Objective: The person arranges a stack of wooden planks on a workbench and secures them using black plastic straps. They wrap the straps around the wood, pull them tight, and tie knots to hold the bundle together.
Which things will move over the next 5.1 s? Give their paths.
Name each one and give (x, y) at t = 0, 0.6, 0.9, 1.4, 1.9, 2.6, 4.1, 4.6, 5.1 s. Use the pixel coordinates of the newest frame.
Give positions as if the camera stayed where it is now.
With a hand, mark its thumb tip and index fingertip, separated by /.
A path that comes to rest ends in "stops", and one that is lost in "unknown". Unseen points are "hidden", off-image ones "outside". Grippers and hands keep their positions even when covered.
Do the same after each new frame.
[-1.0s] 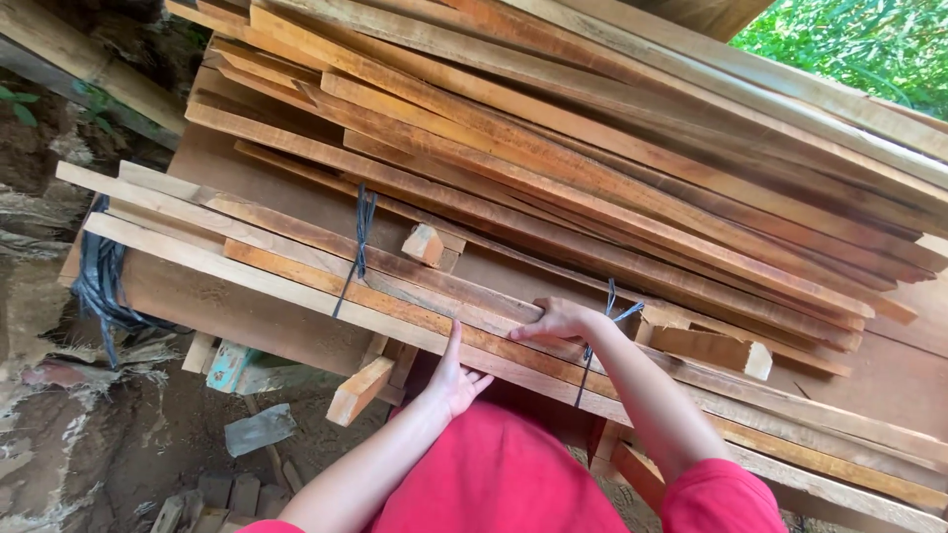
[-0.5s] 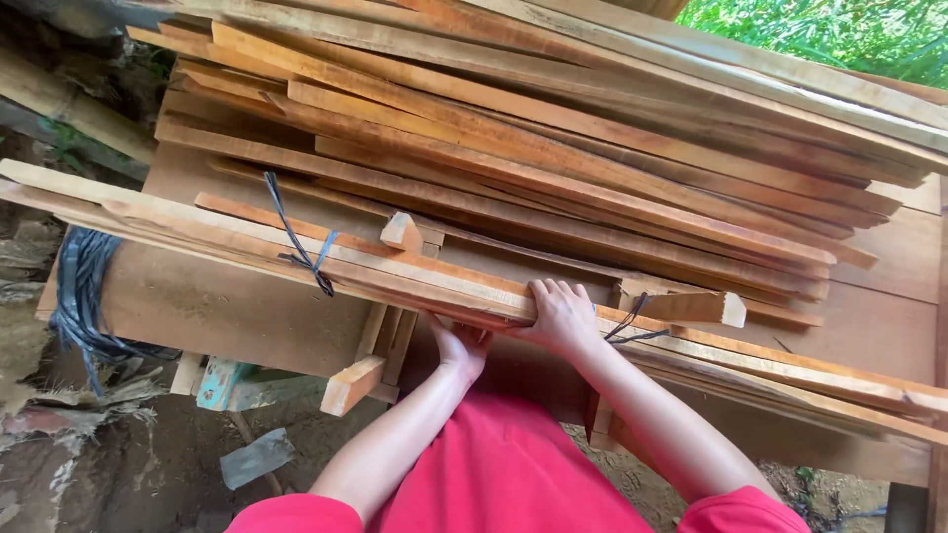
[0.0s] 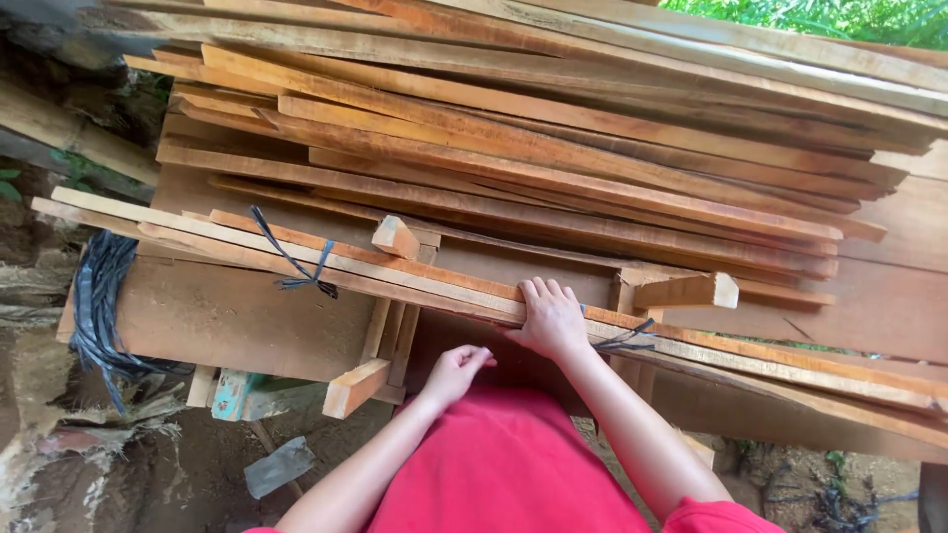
left hand: (488, 352)/(493, 356) (460, 322)/(470, 271) (466, 323)/(479, 267) (476, 320)/(479, 267) (473, 319)/(473, 268) (472, 332)/(471, 281) (414, 337)/(443, 341) (421, 313)/(457, 326) (419, 319)/(455, 336)
right hand: (507, 335)/(522, 288) (533, 342)/(557, 295) (531, 340)/(556, 294) (529, 337)/(556, 290) (534, 337)/(561, 291) (532, 341)/(558, 297) (522, 337)/(555, 301) (485, 263)/(512, 295) (481, 269)/(501, 280)

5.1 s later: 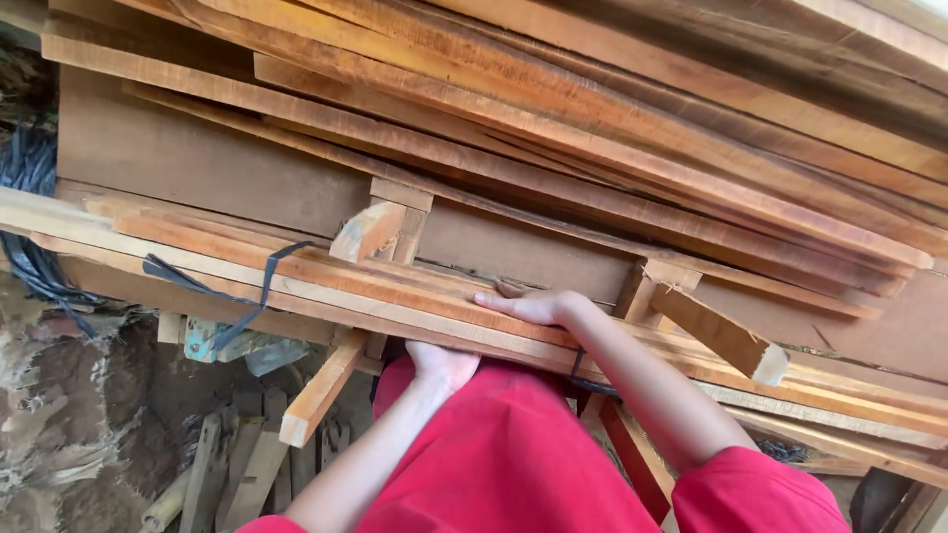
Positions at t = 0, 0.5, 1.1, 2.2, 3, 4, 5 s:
tied bundle of wooden planks: (481, 321) (480, 324) (499, 350) (475, 345) (462, 342) (476, 327) (470, 324)
left hand: (400, 317)/(442, 323) (392, 321)/(437, 326) (398, 335)/(444, 333) (426, 328)/(437, 331) (409, 324)/(424, 330) (358, 319)/(377, 316) (350, 308)/(374, 324)
right hand: (474, 297)/(498, 284) (468, 303)/(494, 292) (526, 404)/(554, 333) (515, 348)/(540, 329) (504, 393)/(499, 321) (570, 315)/(574, 308) (561, 335)/(586, 305)

